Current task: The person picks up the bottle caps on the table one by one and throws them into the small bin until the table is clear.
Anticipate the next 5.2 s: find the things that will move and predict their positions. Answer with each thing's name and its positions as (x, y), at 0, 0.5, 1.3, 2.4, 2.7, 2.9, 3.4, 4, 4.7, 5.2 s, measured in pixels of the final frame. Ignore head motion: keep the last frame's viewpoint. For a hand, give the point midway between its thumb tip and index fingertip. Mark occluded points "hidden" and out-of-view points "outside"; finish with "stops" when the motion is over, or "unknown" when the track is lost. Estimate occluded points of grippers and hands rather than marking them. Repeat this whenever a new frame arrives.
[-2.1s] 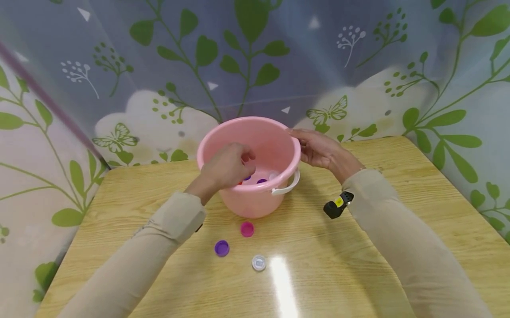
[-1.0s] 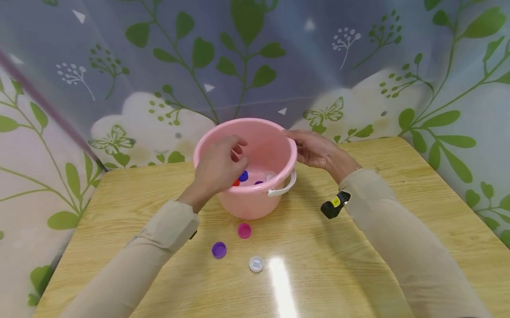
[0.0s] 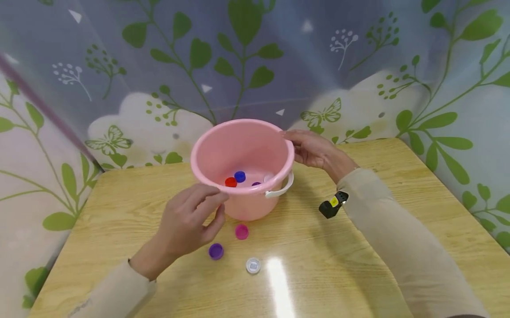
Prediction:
purple bottle cap: (216, 251) (216, 251) (216, 253) (193, 227) (169, 187) (180, 167) (239, 155) (256, 163) (258, 169) (259, 173)
left hand: (228, 200) (220, 239) (225, 248) (205, 225) (185, 188) (194, 170) (248, 157) (265, 165) (266, 170) (268, 173)

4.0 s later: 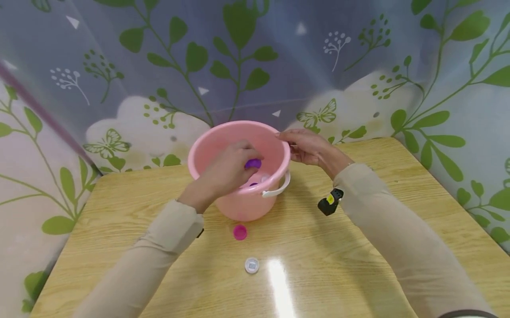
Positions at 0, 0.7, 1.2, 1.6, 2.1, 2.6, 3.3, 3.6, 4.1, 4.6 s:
left hand: (261, 165) (263, 170) (264, 174) (263, 170) (257, 159) (256, 153) (264, 220) (264, 249) (255, 265) (254, 265)

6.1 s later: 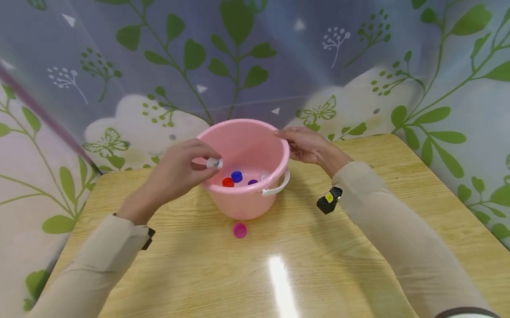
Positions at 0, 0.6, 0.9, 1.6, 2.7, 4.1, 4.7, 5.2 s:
white bottle cap: (214, 163) (226, 162) (226, 165) (231, 172) hidden hidden hidden hidden
left hand: (223, 168) (235, 164) (234, 165) (236, 167) (235, 163) (241, 232) (247, 231) (245, 233)

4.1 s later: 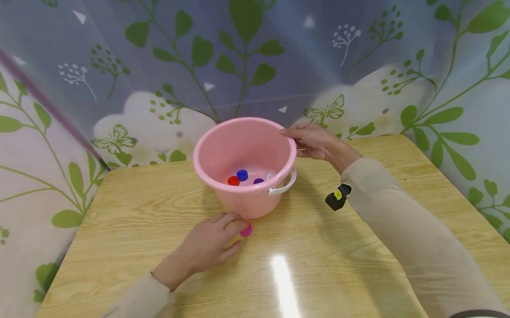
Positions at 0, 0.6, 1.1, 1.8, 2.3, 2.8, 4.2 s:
pink bottle cap: (245, 230) hidden hidden (239, 238) (231, 222) (219, 170) (233, 158)
left hand: (247, 230) (252, 230) (250, 232) (246, 236) (237, 221) (231, 176) (242, 162)

